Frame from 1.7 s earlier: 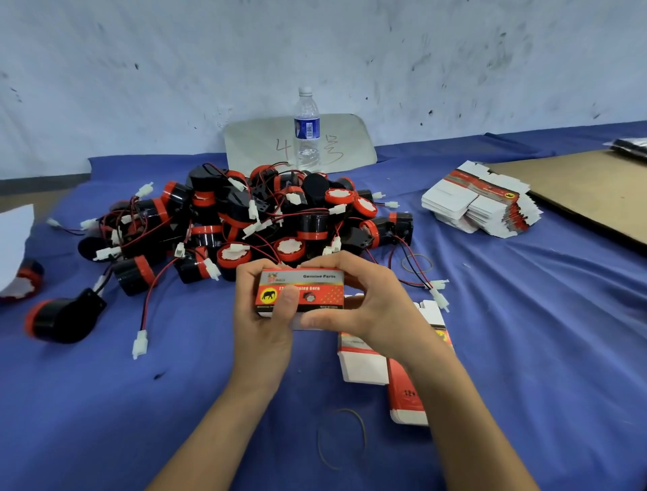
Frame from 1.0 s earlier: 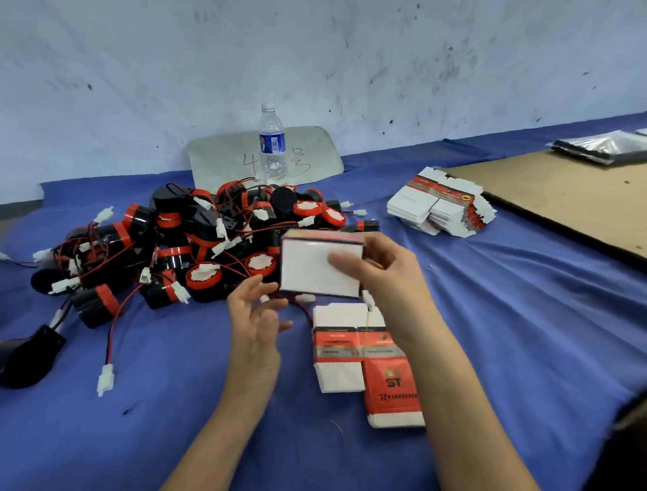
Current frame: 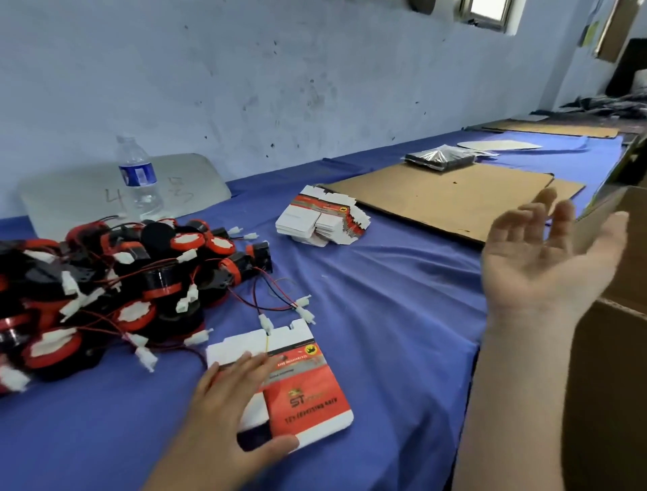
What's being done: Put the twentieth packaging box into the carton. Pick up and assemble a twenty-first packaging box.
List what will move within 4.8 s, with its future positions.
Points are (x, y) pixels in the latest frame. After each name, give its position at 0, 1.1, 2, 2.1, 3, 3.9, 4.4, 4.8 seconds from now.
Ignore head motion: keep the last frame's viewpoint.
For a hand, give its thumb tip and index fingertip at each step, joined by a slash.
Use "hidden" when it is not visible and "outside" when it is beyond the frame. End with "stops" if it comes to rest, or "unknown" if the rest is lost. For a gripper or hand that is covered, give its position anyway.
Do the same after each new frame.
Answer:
red and white packaging box: (286, 383) (270, 388) (266, 412) (265, 414) (262, 411) (270, 302) (233, 375) (219, 382)
banded stack of flat boxes: (289, 391) (278, 409) (313, 427) (313, 429) (311, 430) (269, 444) stops

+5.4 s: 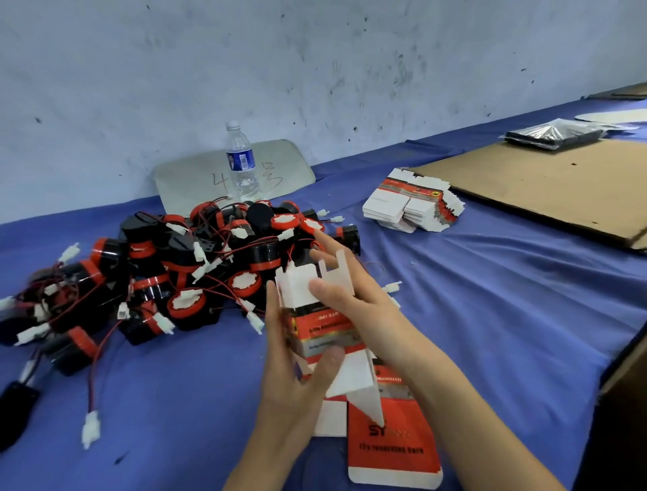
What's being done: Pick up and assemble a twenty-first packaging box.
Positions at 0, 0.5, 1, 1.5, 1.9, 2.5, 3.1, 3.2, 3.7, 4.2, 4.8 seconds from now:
red and white packaging box: (323, 329) (310, 337) (315, 336) (321, 341) (313, 340) (306, 338) (318, 338) (321, 339) (332, 342) (313, 343) (304, 344)
left hand: (342, 345)/(281, 275) (324, 350)/(265, 282) (321, 355)/(264, 279) (338, 351)/(265, 277) (335, 355)/(270, 281) (336, 346)/(277, 282) (352, 352)/(294, 289) (355, 356)/(306, 291) (351, 351)/(335, 313) (337, 356)/(317, 326) (317, 350)/(302, 336)
right hand: (312, 287)/(308, 230) (304, 274)/(287, 307) (287, 297)/(291, 307) (302, 304)/(294, 312) (282, 322)/(294, 325) (286, 319)/(274, 299) (298, 294)/(279, 253) (298, 292)/(279, 263) (311, 282)/(284, 265) (327, 384)/(274, 279) (315, 376)/(271, 290)

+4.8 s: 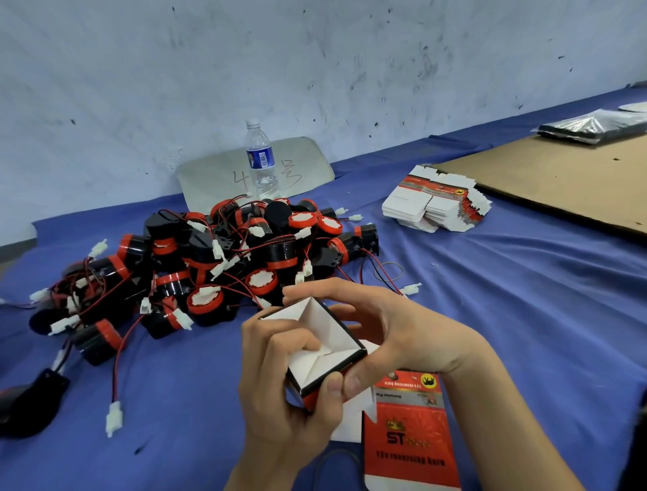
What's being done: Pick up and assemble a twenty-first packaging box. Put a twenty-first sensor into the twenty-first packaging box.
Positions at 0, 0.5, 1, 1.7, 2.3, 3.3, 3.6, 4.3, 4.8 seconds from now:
red and white packaging box: (318, 349) (320, 352) (333, 340) (299, 343) (325, 322) (357, 373) (357, 373) (373, 393) (340, 358)
black and red wired sensor: (347, 246) (347, 246) (347, 246) (347, 247) (369, 245) (269, 338) (259, 332) (338, 284) (321, 302)
left hand: (332, 356)/(316, 340) (334, 354)/(322, 344) (359, 364)/(286, 270) (293, 333)/(270, 299) (297, 316)/(291, 301) (317, 340)/(254, 283) (304, 340)/(235, 290) (376, 408)/(350, 317) (368, 359)/(318, 308)
right hand: (330, 381)/(287, 291) (331, 380)/(286, 292) (319, 283)/(303, 286) (379, 293)/(392, 306) (469, 187)/(472, 145) (315, 281)/(307, 239) (254, 374)/(250, 298) (353, 295)/(343, 255) (351, 294)/(308, 290)

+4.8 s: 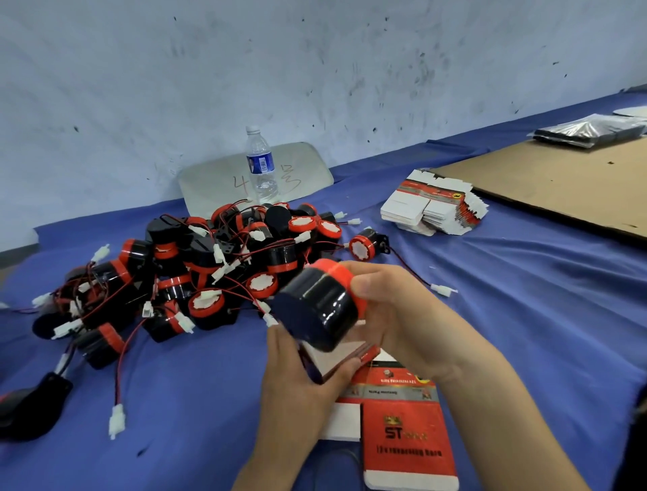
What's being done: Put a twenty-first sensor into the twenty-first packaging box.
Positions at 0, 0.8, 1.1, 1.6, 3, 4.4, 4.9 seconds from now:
red and white packaging box: (339, 359) (318, 330) (327, 330) (326, 327) (322, 322) (311, 317) (304, 313)
black and red wired sensor: (319, 304) (341, 325) (335, 340) (332, 335) (329, 335) (314, 327) (313, 329)
left hand: (366, 361)/(317, 311) (367, 365)/(309, 325) (373, 363)/(310, 281) (354, 350)/(326, 350) (351, 344)/(317, 303) (330, 338)/(321, 292) (327, 334)/(338, 316)
right hand: (349, 295)/(307, 292) (327, 339)/(342, 309) (318, 328)/(340, 327) (348, 282)/(332, 279) (340, 277)/(323, 277) (344, 306)/(330, 306) (320, 301)/(327, 290)

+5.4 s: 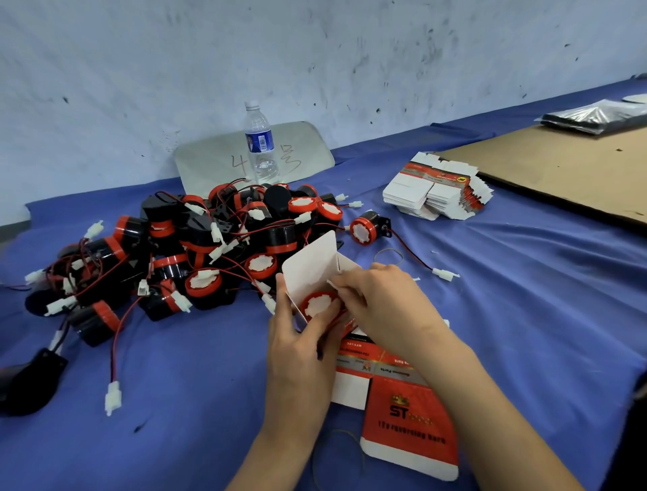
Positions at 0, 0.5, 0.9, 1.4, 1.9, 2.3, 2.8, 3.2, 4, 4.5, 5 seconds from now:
red and white packaging box: (318, 294) (324, 294) (324, 294) (317, 290) (332, 295) (329, 299) (335, 303) (338, 308) (352, 316) stops
left hand: (342, 323)/(343, 299) (353, 324)/(319, 264) (353, 324)/(298, 264) (331, 322)/(326, 283) (323, 322)/(346, 287) (342, 324)/(342, 280) (325, 324)/(337, 289) (331, 321)/(333, 314) (338, 313)/(336, 282) (341, 331)/(353, 304) (339, 337)/(348, 302)
right hand: (340, 284)/(330, 276) (336, 283)/(338, 290) (344, 272)/(342, 274) (328, 288)/(325, 284) (350, 280)/(347, 247) (345, 292)/(331, 263) (326, 286)/(315, 274) (333, 300)/(331, 294) (362, 314)/(353, 306) (363, 334)/(346, 320) (366, 329)/(346, 316)

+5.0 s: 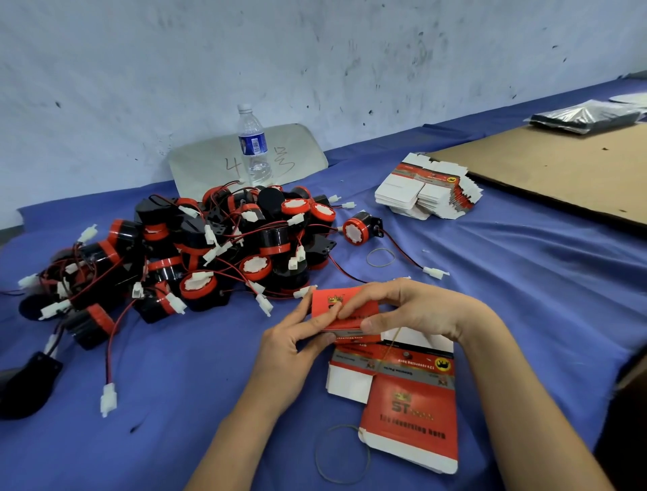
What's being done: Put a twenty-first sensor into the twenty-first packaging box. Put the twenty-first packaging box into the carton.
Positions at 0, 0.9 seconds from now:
red and white packaging box: (344, 312) (336, 301)
left hand: (332, 335)/(340, 301) (335, 331)/(312, 294)
right hand: (358, 327)/(339, 314) (338, 317)/(337, 277)

